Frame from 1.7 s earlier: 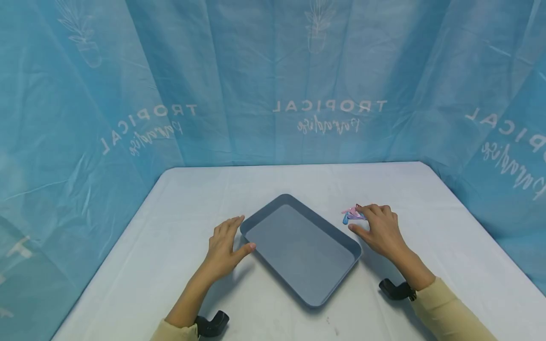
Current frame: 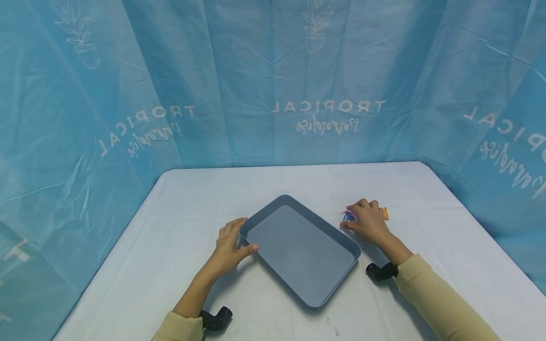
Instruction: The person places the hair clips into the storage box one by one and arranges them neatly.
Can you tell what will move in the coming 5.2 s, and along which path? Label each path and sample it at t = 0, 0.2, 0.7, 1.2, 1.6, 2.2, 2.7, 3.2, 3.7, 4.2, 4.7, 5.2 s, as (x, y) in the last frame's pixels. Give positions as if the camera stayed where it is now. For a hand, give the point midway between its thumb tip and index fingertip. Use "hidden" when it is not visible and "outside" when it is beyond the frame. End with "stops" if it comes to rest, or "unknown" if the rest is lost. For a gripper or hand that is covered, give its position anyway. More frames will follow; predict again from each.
blue hair clip: (345, 218) (345, 218) (345, 218) (344, 217) (343, 212) (321, 212) (302, 221) (288, 230) (278, 244) (271, 256) (271, 261) (272, 265)
right hand: (338, 215) (339, 216) (338, 217) (338, 217) (336, 210) (313, 211) (293, 221) (280, 229) (270, 243) (263, 256) (263, 262) (263, 263)

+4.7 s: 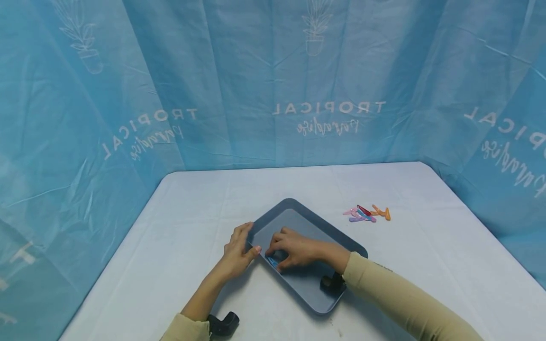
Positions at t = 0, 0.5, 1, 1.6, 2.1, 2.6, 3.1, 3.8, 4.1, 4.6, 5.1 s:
right hand: (265, 263) (265, 264) (269, 255) (294, 221) (332, 199) (363, 197) (375, 205) (379, 212) stops

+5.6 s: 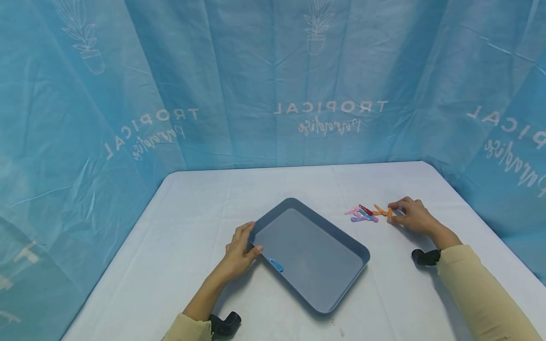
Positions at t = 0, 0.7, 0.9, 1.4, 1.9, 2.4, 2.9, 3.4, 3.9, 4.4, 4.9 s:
orange hair clip: (390, 213) (390, 207) (387, 205) (367, 200) (340, 201) (312, 213) (295, 227) (284, 244) (281, 255) (281, 260) (281, 261)
right hand: (381, 213) (382, 207) (379, 205) (359, 199) (331, 202) (304, 212) (286, 226) (276, 244) (273, 255) (272, 260) (271, 261)

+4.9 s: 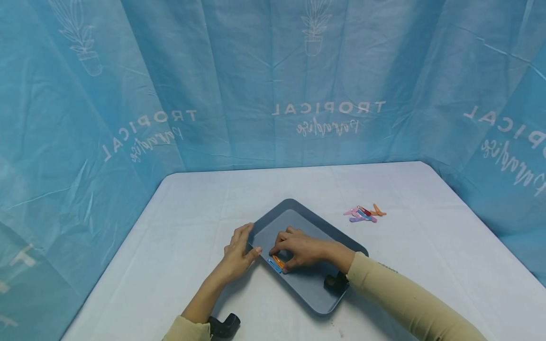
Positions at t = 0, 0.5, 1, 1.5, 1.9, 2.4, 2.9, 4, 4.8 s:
right hand: (270, 262) (270, 262) (272, 256) (288, 228) (314, 208) (337, 198) (355, 199) (371, 209) (368, 210)

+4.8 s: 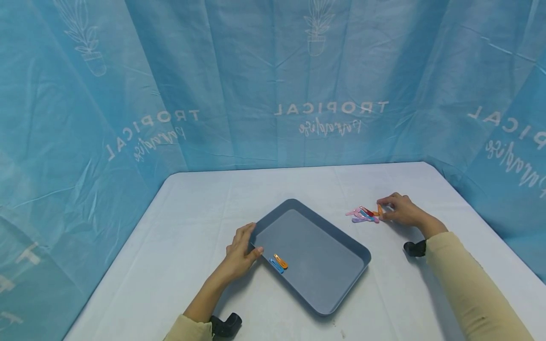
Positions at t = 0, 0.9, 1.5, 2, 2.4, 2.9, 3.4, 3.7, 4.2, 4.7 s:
light orange hair clip: (380, 211) (375, 208) (360, 202) (343, 204) (325, 211) (306, 224) (291, 236) (287, 243) (285, 253) (286, 258)
right hand: (370, 210) (366, 207) (352, 201) (333, 203) (316, 211) (296, 223) (283, 236) (279, 243) (277, 253) (277, 258)

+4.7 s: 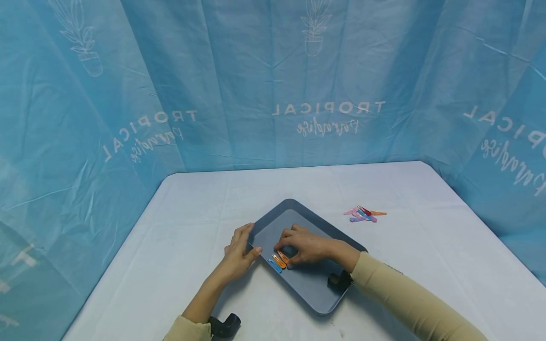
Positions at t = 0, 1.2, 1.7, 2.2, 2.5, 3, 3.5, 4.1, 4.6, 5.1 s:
right hand: (275, 258) (275, 258) (276, 253) (285, 230) (300, 214) (327, 201) (347, 200) (359, 203) (363, 207) (360, 208)

